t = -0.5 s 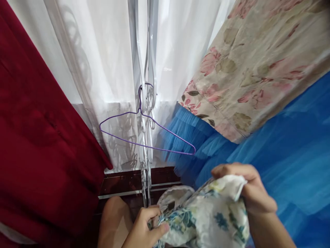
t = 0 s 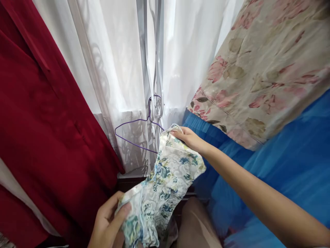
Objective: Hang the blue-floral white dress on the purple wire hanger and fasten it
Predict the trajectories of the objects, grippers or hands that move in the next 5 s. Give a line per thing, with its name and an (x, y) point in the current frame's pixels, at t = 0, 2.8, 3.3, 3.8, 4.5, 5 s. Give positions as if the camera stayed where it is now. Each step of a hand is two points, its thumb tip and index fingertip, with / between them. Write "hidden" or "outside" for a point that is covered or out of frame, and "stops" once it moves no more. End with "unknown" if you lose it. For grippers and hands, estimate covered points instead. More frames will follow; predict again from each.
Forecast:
blue-floral white dress: (162, 189) (156, 179) (155, 188) (155, 173) (155, 173) (169, 165)
purple wire hanger: (144, 132) (183, 132) (164, 140) (167, 133) (162, 135) (162, 135)
right hand: (171, 134)/(171, 138) (207, 161)/(208, 128) (198, 176)/(192, 149) (162, 202)/(161, 207) (170, 199)/(174, 208) (168, 205)/(173, 214)

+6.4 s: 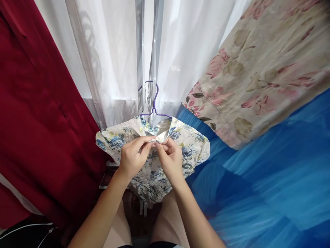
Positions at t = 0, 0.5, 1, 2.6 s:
blue-floral white dress: (153, 157) (148, 151) (162, 164) (171, 220)
left hand: (151, 144)/(155, 140) (93, 125)/(96, 126) (132, 167)/(132, 165) (144, 246)/(143, 233)
right hand: (156, 144)/(157, 148) (162, 158)/(165, 165) (181, 174)/(182, 184) (198, 211)/(188, 220)

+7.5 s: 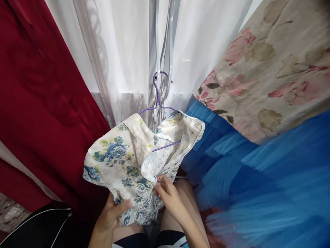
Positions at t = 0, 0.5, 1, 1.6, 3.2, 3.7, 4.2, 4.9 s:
blue-floral white dress: (142, 164) (144, 159) (147, 151) (150, 152) (155, 151) (176, 180) (186, 207) (161, 167)
left hand: (129, 189)/(127, 177) (133, 185)/(130, 176) (153, 190)/(153, 190) (158, 191)/(159, 192) (103, 131)/(103, 138) (167, 165)/(171, 169) (173, 204)/(176, 200) (125, 176)/(123, 180)
right hand: (155, 182)/(156, 183) (160, 181)/(162, 186) (161, 189)/(160, 192) (162, 190)/(162, 197) (156, 157)/(158, 164) (164, 194)/(162, 177) (192, 195)/(198, 199) (178, 122)/(175, 125)

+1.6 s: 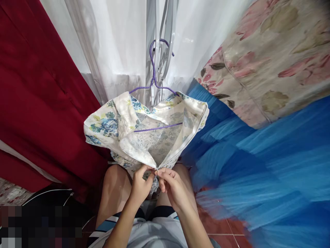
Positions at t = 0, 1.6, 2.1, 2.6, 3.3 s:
blue-floral white dress: (147, 136) (152, 135) (172, 162) (180, 186) (157, 150)
left hand: (154, 172)/(155, 173) (96, 115)/(96, 122) (164, 148)/(167, 152) (168, 184)/(171, 180) (121, 158)/(118, 162)
right hand: (158, 172)/(157, 178) (153, 140)/(155, 147) (159, 175)/(158, 160) (187, 176)/(192, 179) (178, 103)/(174, 107)

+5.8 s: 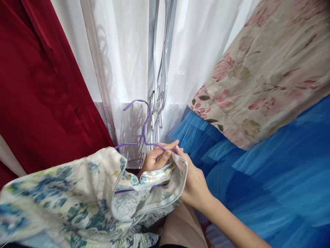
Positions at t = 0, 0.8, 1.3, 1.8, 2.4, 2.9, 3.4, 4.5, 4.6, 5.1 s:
blue-floral white dress: (95, 200) (152, 164) (152, 159) (168, 156) (160, 153) (163, 160) (161, 150) (171, 201) (165, 205) (182, 203)
purple wire hanger: (143, 158) (162, 131) (164, 129) (165, 125) stops
left hand: (171, 153)/(178, 145) (137, 183)/(132, 171) (141, 185)/(139, 176) (157, 192)/(157, 185) (166, 193)/(168, 195) (167, 134)/(168, 128) (108, 124)/(112, 131) (176, 180)/(178, 186) (170, 176)/(170, 183) (152, 203)/(153, 207)
right hand: (168, 181)/(174, 150) (198, 155)/(197, 129) (156, 184)/(157, 188) (160, 188)/(163, 198) (170, 125)/(174, 134) (175, 132)/(176, 139) (166, 152)/(169, 159) (178, 179)/(162, 185) (176, 179)/(156, 191) (188, 174)/(187, 172)

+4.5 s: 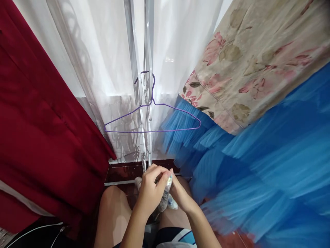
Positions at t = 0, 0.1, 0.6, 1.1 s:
blue-floral white dress: (164, 194) (158, 199) (174, 195) (143, 165)
left hand: (168, 173)/(170, 178) (162, 170)/(162, 176) (145, 197)/(147, 201) (104, 132)/(108, 134)
right hand: (170, 171)/(155, 179) (168, 172)/(148, 185) (179, 166)/(178, 164) (163, 144)/(161, 127)

